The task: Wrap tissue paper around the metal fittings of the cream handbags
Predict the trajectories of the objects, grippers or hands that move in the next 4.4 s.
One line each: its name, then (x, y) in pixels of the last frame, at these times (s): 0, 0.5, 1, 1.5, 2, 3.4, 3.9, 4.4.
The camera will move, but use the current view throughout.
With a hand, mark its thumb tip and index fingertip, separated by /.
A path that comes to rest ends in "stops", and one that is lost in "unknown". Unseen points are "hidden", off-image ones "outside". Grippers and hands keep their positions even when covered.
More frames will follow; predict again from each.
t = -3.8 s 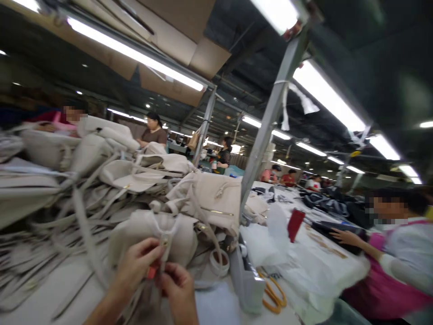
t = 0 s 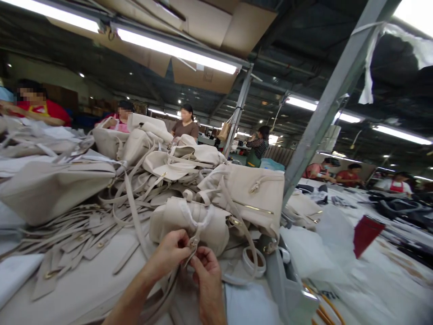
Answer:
cream handbag: (189, 227) (183, 222) (189, 225) (188, 228) (187, 230) (184, 229) (177, 224) (177, 223)
white tissue paper sheet: (250, 306) (250, 306) (250, 306) (250, 306) (250, 306) (262, 300) (187, 274) (182, 259)
left hand: (192, 248)/(185, 249) (194, 251)/(195, 252) (194, 253)/(187, 248) (192, 234)/(183, 236) (195, 240)/(193, 247) (193, 234)/(193, 240) (182, 238)/(183, 237) (184, 242)/(177, 240)
right hand: (189, 254)/(193, 252) (192, 251)/(198, 250) (195, 258)/(197, 250) (180, 272)/(182, 263) (173, 284)/(170, 276) (275, 311)/outside (197, 260)/(202, 267) (186, 236)/(183, 239)

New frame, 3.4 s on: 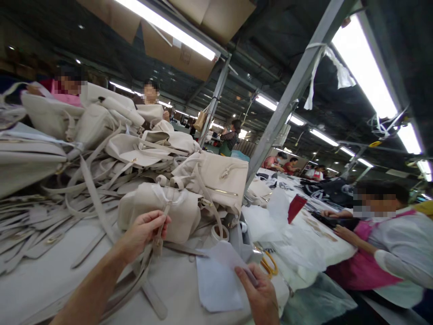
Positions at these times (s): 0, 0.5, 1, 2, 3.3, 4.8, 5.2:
white tissue paper sheet: (227, 262) (163, 253) (158, 240) (157, 248) (168, 255) (180, 244) (168, 249)
left hand: (169, 217)/(169, 223) (158, 220)/(159, 221) (159, 225)/(152, 225) (154, 230)/(160, 222) (174, 233)/(169, 231) (177, 225)/(173, 230) (177, 223)/(171, 235)
right hand: (236, 267)/(240, 282) (173, 239)/(177, 246) (161, 219)/(158, 223) (159, 219)/(161, 221) unknown

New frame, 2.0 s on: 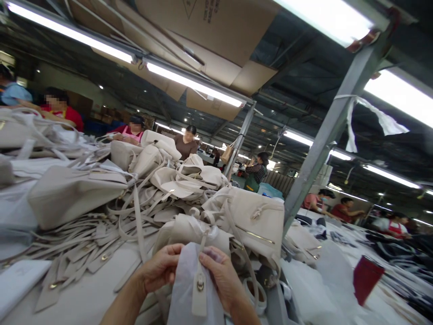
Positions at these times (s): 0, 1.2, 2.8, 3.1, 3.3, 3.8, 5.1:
white tissue paper sheet: (195, 289) (205, 302) (215, 292) (202, 294) (197, 293) (194, 285) (193, 267)
left hand: (192, 266)/(196, 258) (211, 275)/(204, 271) (213, 266)/(207, 271) (213, 264)/(206, 277) (209, 254)/(202, 273) (206, 261)/(198, 265) (201, 252)/(202, 256)

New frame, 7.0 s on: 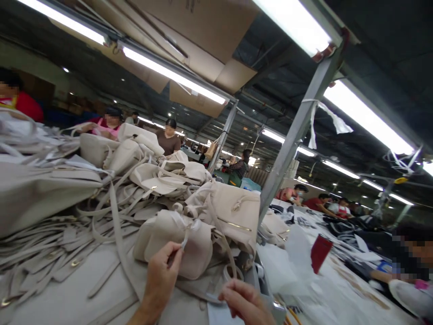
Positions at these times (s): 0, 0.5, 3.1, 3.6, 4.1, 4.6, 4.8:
cream handbag: (173, 244) (173, 238) (185, 221) (149, 202) (82, 166) stops
left hand: (184, 251)/(185, 255) (183, 254)/(185, 261) (120, 238)/(118, 235) unknown
right hand: (222, 293)/(220, 305) (185, 248)/(185, 258) unknown

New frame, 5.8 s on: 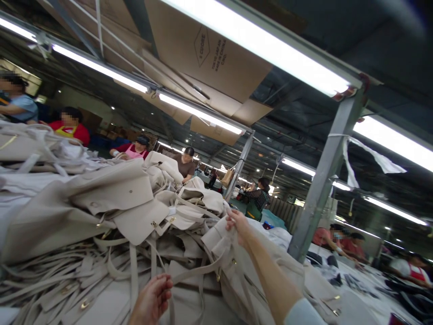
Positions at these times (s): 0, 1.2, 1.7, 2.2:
cream handbag with gold zipper: (254, 271) (215, 283) (182, 281) (185, 276)
left hand: (168, 278)/(167, 274) (134, 253)/(135, 241) (146, 258)/(151, 247) (152, 268)/(150, 250)
right hand: (227, 207)/(230, 209) (223, 213)/(214, 212) (192, 225)/(187, 210) outside

